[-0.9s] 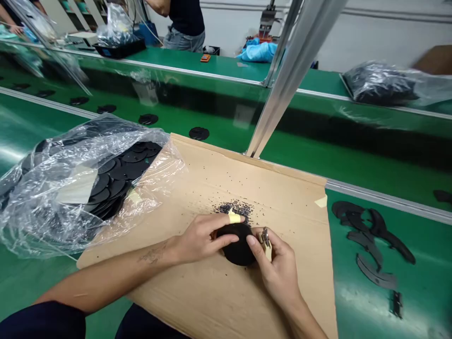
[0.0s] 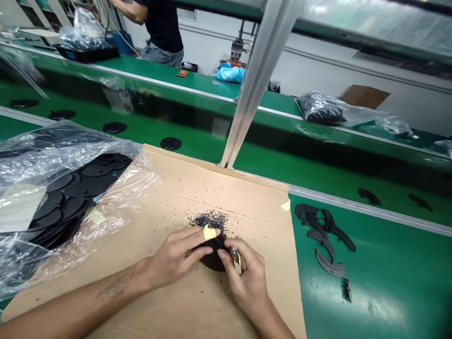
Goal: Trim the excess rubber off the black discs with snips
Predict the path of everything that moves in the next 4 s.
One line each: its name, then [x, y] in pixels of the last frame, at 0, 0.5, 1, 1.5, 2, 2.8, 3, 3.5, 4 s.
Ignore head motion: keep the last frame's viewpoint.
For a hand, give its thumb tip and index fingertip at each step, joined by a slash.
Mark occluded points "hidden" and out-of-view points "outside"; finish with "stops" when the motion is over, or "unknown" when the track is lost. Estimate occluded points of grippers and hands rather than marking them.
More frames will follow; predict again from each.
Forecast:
black rubber disc: [214, 252] [215, 252] [212, 251] [214, 246] [215, 246] [207, 251] [211, 250] [213, 249] [199, 265]
left hand: [209, 247]/[220, 229] [209, 249]/[223, 232] [209, 244]/[217, 232] [208, 242]/[220, 228] [207, 242]/[219, 228] [214, 252]/[217, 238] [212, 251]/[220, 238] [214, 253]/[221, 239] [211, 254]/[213, 253]
right hand: [223, 248]/[221, 247] [222, 248]/[220, 249] [225, 247]/[224, 250] [220, 247]/[219, 245] [218, 247]/[220, 247] [227, 251]/[219, 253] [227, 250]/[218, 251] [223, 251]/[219, 249] [219, 255]/[214, 258]

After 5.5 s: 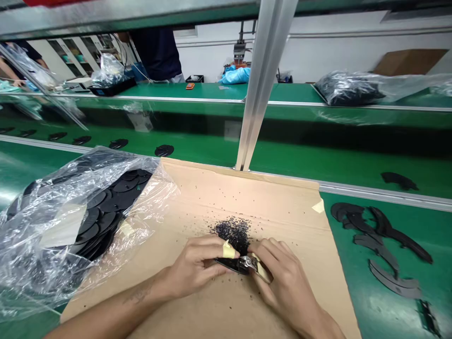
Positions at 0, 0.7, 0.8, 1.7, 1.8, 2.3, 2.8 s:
yellow-handled snips: [256, 266] [255, 267] [254, 267] [260, 274] [256, 281] [248, 288] [258, 270]
black rubber disc: [232, 265] [232, 266] [233, 266] [230, 263] [233, 260] [236, 250] [215, 152]
left hand: [234, 267]/[241, 254] [236, 267]/[241, 259] [235, 266]/[239, 256] [229, 257]/[233, 248] [231, 259]/[233, 250] [224, 239]/[228, 239] [214, 147]/[212, 143]
right hand: [256, 257]/[244, 249] [258, 255]/[249, 256] [260, 254]/[251, 257] [253, 260]/[244, 259] [258, 260]/[245, 260] [263, 266]/[244, 265] [270, 263]/[262, 268]

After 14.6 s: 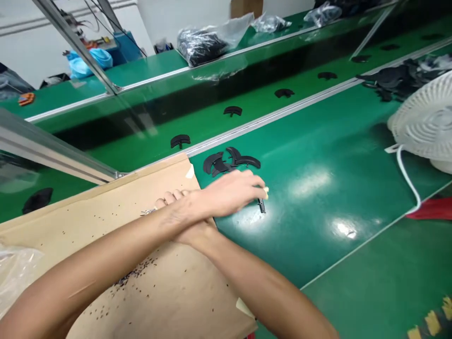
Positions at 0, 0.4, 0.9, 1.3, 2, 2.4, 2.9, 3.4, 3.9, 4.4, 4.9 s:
yellow-handled snips: hidden hidden [157, 201] [149, 208] [126, 229] [142, 226] [144, 228] [145, 226] [132, 230] [138, 227] [136, 226]
small dark metal strip: [261, 202] [215, 226] [145, 262] [127, 262] [159, 256] [144, 250] [150, 244] [138, 241] [125, 241] [126, 229] [132, 225]

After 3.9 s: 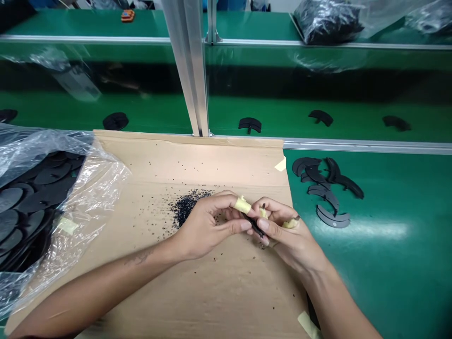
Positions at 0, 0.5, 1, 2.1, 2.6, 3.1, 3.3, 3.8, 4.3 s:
small dark metal strip: [254, 224] [251, 211] [252, 208] [253, 229] stops
left hand: [254, 220]/[254, 212] [252, 225]/[246, 219] [239, 214]/[247, 214] [244, 231]/[248, 233] [243, 230]/[245, 233] stops
right hand: [254, 217]/[256, 216] [247, 213]/[261, 215] [264, 199]/[268, 209] [296, 194]/[278, 213] [293, 193]/[274, 213] [291, 195]/[273, 215] stops

